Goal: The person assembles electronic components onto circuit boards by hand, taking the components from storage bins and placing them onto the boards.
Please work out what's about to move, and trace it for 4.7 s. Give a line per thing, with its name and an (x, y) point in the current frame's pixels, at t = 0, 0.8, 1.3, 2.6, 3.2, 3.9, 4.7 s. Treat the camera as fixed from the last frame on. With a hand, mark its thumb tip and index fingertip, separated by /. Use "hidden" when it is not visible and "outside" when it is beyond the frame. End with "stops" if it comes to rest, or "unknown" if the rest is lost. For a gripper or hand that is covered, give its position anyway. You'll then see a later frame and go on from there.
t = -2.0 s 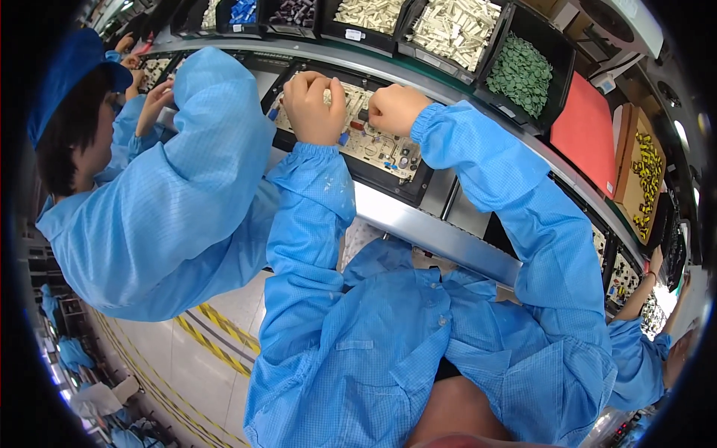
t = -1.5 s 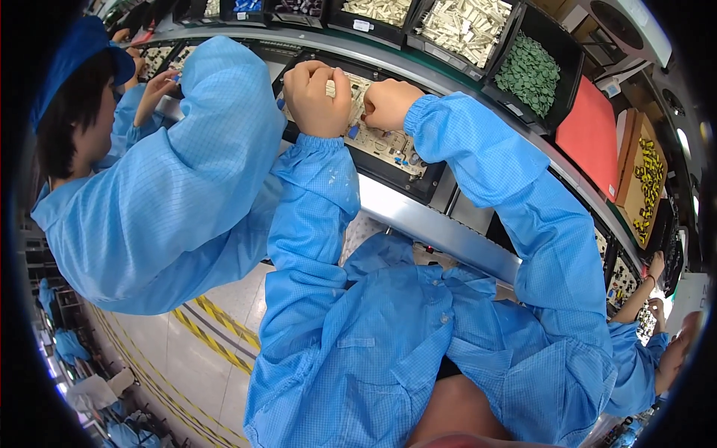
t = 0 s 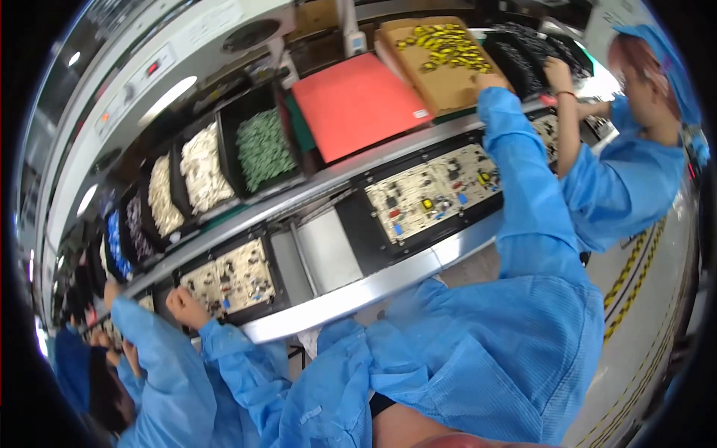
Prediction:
yellow and black transformer: hidden (242, 208) (237, 263) (250, 284) stops
left hand: (181, 292)/(182, 292) (187, 283)/(188, 285) (185, 279)/(186, 281) (190, 278)/(191, 282) (190, 278)/(190, 280) (172, 211)/(171, 208) (189, 207)/(184, 203)
right hand: (473, 80)/(477, 79) (249, 195)/(242, 192) (247, 257)/(237, 252) (260, 275)/(252, 283) (235, 243)/(228, 247) (299, 183)/(294, 178) (267, 152)/(257, 150)

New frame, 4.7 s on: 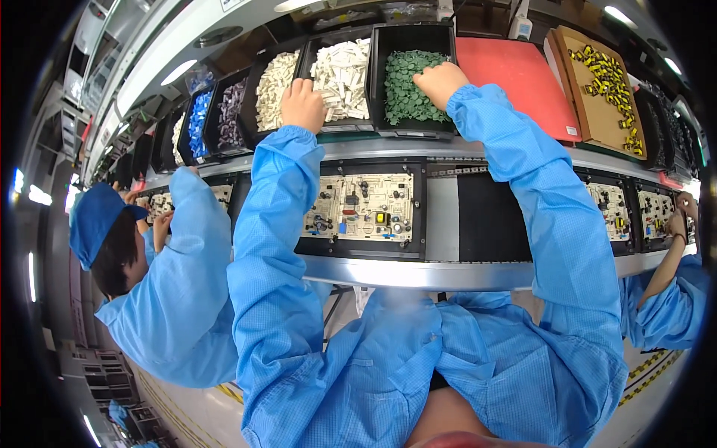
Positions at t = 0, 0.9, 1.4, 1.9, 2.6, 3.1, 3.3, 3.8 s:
small white plastic connector: hidden (299, 127) (275, 184) hidden hidden hidden hidden hidden
left hand: (322, 109)/(316, 103) (301, 117)/(293, 117) (275, 185)/(274, 178) (280, 192)/(274, 192) (279, 195)/(273, 193) (279, 191)/(276, 187) (281, 193)/(279, 191) (258, 200)/(259, 201)
right hand: (438, 92)/(425, 84) (419, 81)/(414, 77) (407, 85)/(406, 81) (411, 84)/(412, 78) (404, 87)/(405, 83) (393, 87)/(393, 84) (361, 93)/(360, 88) (293, 209)/(296, 204)

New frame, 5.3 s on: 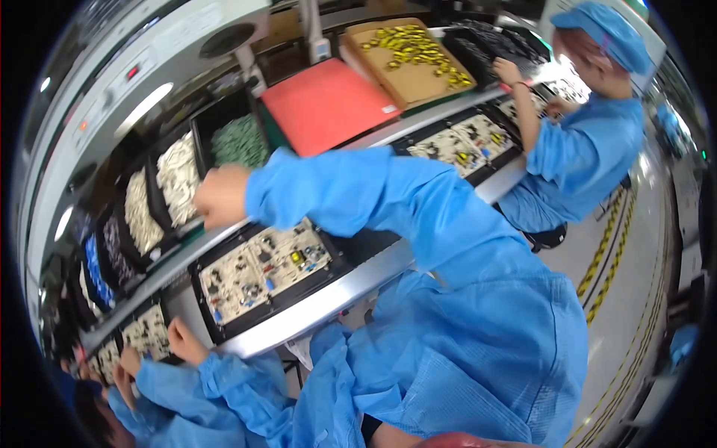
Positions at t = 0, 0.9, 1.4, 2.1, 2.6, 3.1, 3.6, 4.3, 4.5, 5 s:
yellow and black transformer: hidden hidden (317, 142) (272, 245) (267, 261) (241, 290) (252, 287) (254, 280) stops
left hand: (177, 320)/(177, 318) (175, 314)/(174, 317) (186, 311)/(187, 311) (184, 313)/(185, 310) (181, 311)/(182, 306) (181, 311)/(181, 309) (180, 312)/(180, 308) (181, 304)/(182, 303) (174, 264)/(171, 262) (182, 216)/(176, 218)
right hand: (215, 222)/(214, 210) (408, 64)/(408, 60) (337, 132)/(306, 129) (303, 223)/(279, 221) (292, 248)/(274, 244) (260, 271)/(244, 277) (266, 269)/(256, 273) (256, 247)/(241, 255) (274, 218)/(261, 218) (288, 177)/(279, 174)

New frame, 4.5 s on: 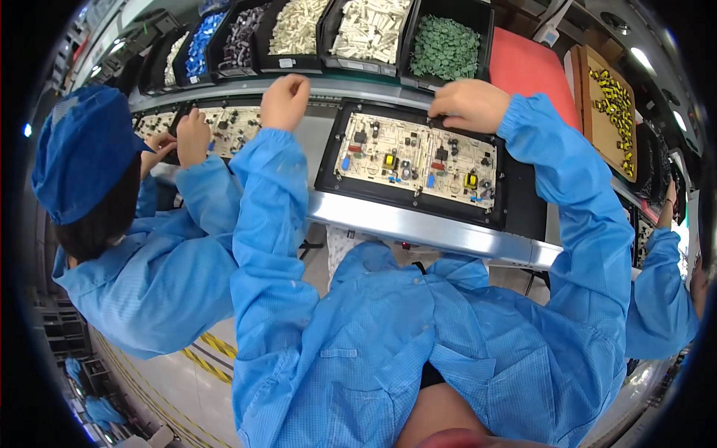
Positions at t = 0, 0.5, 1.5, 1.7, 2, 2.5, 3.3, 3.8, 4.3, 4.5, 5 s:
small white plastic connector: hidden hidden (314, 143) (304, 142) (287, 140) (291, 134) (313, 132) hidden hidden hidden hidden
left hand: (305, 83)/(301, 81) (341, 53)/(333, 50) (311, 144)/(313, 138) (296, 141)/(297, 131) (294, 143)/(285, 125) (294, 139)/(293, 127) (312, 136)/(309, 131) (233, 117)/(231, 115) (224, 117)/(221, 116) stops
right hand: (449, 124)/(437, 115) (484, 106)/(478, 97) (437, 50)/(442, 47) (434, 52)/(441, 49) (425, 53)/(433, 53) (438, 54)/(438, 54) (456, 50)/(458, 52) (449, 49)/(452, 49) (443, 48)/(443, 47) stops

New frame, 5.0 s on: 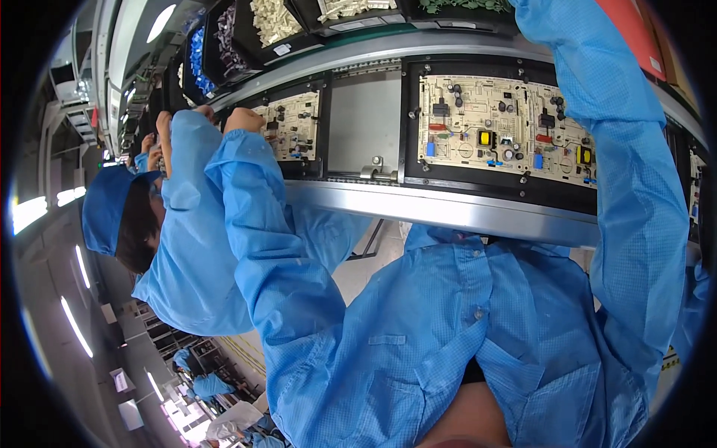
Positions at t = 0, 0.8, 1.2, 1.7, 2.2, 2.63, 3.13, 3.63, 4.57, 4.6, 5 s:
left hand: (262, 120)/(256, 121) (264, 118)/(260, 117) (271, 139)/(264, 129) (274, 161)/(266, 153) (280, 163)/(284, 156) stops
right hand: outside outside outside (282, 119)/(284, 113) (286, 129)/(290, 119) (284, 128)/(287, 115) (288, 125)/(289, 113) (292, 125)/(296, 117) (352, 59)/(346, 54) (390, 29)/(382, 21) unknown

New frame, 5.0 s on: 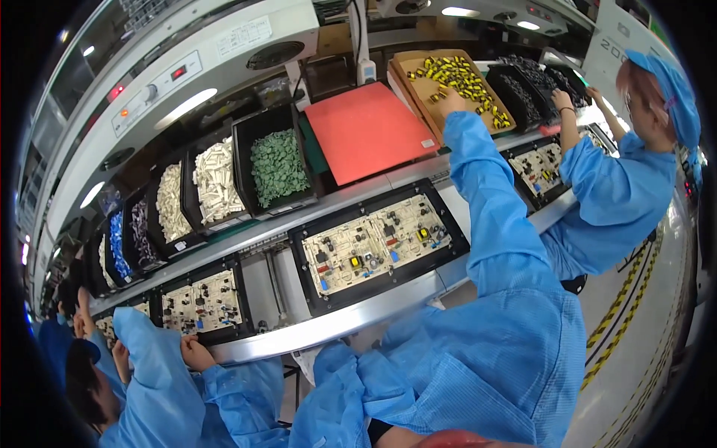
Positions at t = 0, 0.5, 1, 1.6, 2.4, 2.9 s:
yellow and black transformer: hidden hidden hidden (227, 223) (194, 282) (213, 300)
right hand: (436, 98)/(440, 89) (444, 96)/(444, 88) (443, 79)/(438, 76) (232, 229)/(217, 222) (190, 275)/(190, 285) (216, 299)/(208, 302)

